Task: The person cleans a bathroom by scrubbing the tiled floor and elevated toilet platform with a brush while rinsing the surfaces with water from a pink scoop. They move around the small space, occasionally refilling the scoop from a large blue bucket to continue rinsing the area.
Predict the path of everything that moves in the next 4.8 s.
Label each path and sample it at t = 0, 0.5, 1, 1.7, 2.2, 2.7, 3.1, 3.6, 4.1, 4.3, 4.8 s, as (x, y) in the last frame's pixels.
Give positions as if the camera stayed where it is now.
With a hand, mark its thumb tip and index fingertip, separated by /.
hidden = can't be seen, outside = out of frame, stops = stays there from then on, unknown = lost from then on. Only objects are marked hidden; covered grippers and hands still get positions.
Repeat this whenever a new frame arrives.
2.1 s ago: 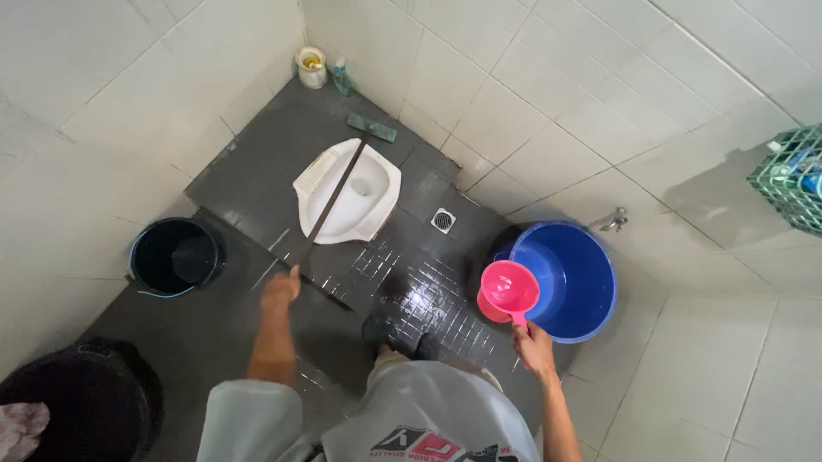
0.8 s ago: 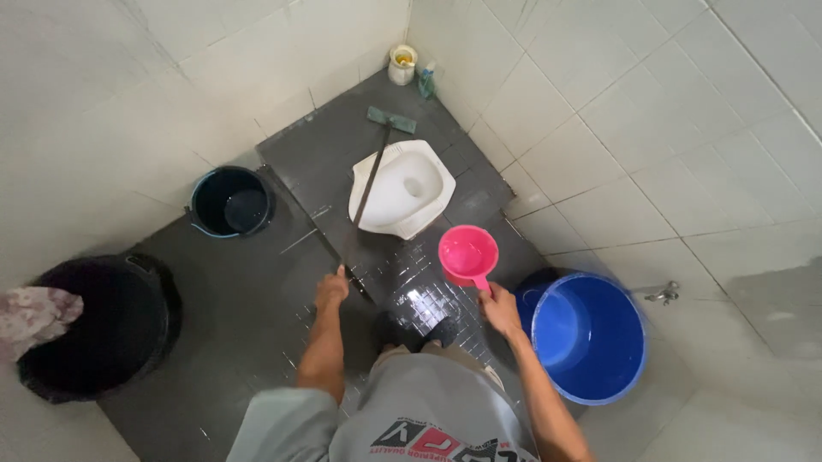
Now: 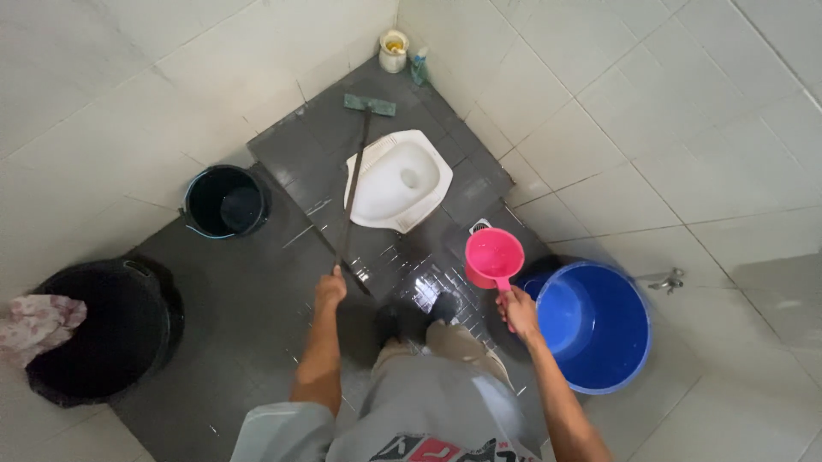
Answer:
long-handled green scrub brush: (355, 180) (392, 176) (397, 166) (391, 173) (386, 162) (386, 165) (379, 181) (431, 187) (491, 242) (508, 251) (485, 262)
pink plastic water scoop: (493, 258) (538, 237) (531, 180) (533, 198) (529, 188) (541, 144) (551, 189) (553, 248) (599, 279) (600, 280) (584, 301)
left hand: (337, 265)/(331, 282) (397, 274)/(392, 297) (407, 271)/(404, 296) (402, 275)/(397, 297) (394, 273)/(395, 296) (392, 268)/(390, 289) (380, 277)/(375, 293) (400, 272)/(393, 287) (458, 355)/(447, 372) (481, 371)/(470, 383) (480, 371)/(472, 385)
right hand: (506, 289)/(498, 301) (541, 252)/(535, 263) (521, 182)/(521, 187) (542, 205)/(533, 214) (506, 188)/(510, 191) (501, 161)/(511, 166) (540, 197)/(537, 203) (545, 262)/(536, 266) (589, 300)/(580, 299) (594, 304)/(588, 302) (574, 315)/(578, 318)

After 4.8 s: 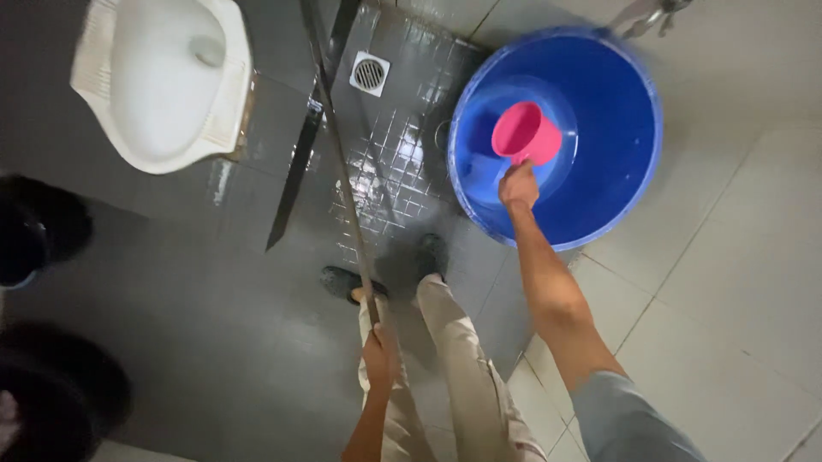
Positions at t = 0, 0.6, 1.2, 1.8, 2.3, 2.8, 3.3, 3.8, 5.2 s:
long-handled green scrub brush: (340, 160) (333, 176) (327, 170) (329, 266) (285, 366) (182, 431) outside outside outside
pink plastic water scoop: (525, 135) (484, 144) (527, 152) (449, 256) (319, 317) (172, 436) outside outside outside
left hand: (379, 325)/(386, 335) (373, 307)/(382, 314) (368, 328)/(371, 329) (352, 392)/(361, 390) (302, 460)/(312, 452) outside outside outside outside
right hand: (514, 166)/(524, 164) (477, 166)/(481, 164) (537, 192)/(533, 207) (464, 285)/(456, 292) (361, 340)/(364, 350) (230, 450)/(254, 443) outside outside outside

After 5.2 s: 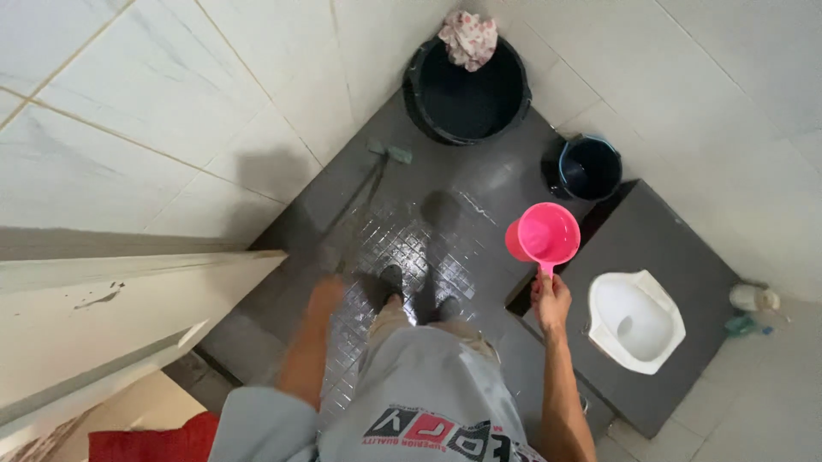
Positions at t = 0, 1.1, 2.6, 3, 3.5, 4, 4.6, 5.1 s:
long-handled green scrub brush: (369, 205) (398, 190) (361, 264) (390, 211) (374, 285) (376, 258) (383, 270) (366, 248)
pink plastic water scoop: (545, 235) (561, 235) (545, 223) (537, 232) (520, 229) (512, 209) (505, 192) (430, 174)
left hand: (344, 277)/(340, 278) (361, 244)/(356, 251) (342, 345)/(338, 356) (364, 272)/(358, 279) (365, 361)/(358, 371) (387, 321)/(387, 329) (403, 339)/(400, 346) (384, 302)/(387, 310)
right hand: (545, 270)/(536, 278) (558, 274)/(550, 279) (548, 263)/(541, 269) (546, 275)/(540, 280) (538, 261)/(535, 270) (534, 242)/(533, 249) (528, 219)/(531, 228) (461, 197)/(465, 204)

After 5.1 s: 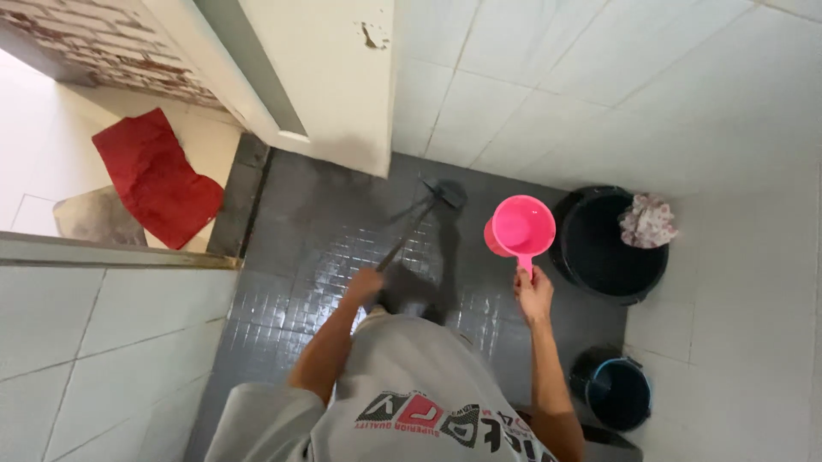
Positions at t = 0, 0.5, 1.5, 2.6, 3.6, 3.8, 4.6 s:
long-handled green scrub brush: (415, 227) (409, 168) (399, 161) (311, 244) (243, 232) (269, 229) (347, 231)
pink plastic water scoop: (520, 227) (471, 87) (413, 21) (326, 155) (387, 164) (411, 163) (451, 157)
cream bathroom door: (308, 77) (308, 77) (308, 77) (174, 81) (112, 108) (150, 112) (176, 95)
left hand: (383, 273)/(376, 282) (387, 196)/(387, 209) (364, 190)/(360, 203) (271, 287)/(266, 300) (246, 290)/(254, 301) (275, 286)/(280, 296) (340, 300)/(338, 304)
right hand: (521, 266)/(518, 274) (478, 121)/(477, 135) (427, 54)/(431, 67) (351, 182)/(355, 195) (406, 189)/(412, 204) (429, 187)/(435, 201) (468, 182)/(473, 196)

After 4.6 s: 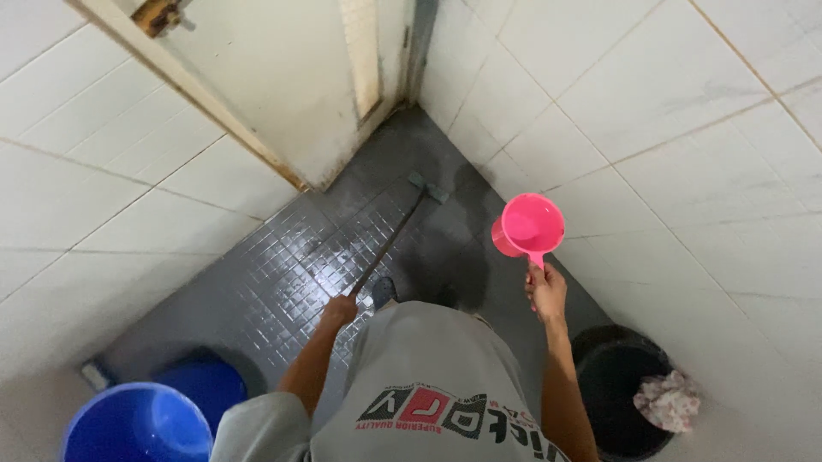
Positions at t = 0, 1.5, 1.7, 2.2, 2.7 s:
long-handled green scrub brush: (396, 235) (378, 189) (374, 219) (339, 256) (326, 229)
pink plastic water scoop: (529, 226) (485, 210) (503, 205) (485, 185) (458, 185)
left hand: (356, 297)/(353, 297) (350, 252)/(348, 253) (346, 290)/(340, 292) (329, 347)/(331, 363) (319, 321)/(324, 339)
right hand: (534, 262)/(531, 279) (495, 245)/(493, 262) (509, 241)/(508, 258) (497, 222)/(497, 237) (471, 220)/(470, 234)

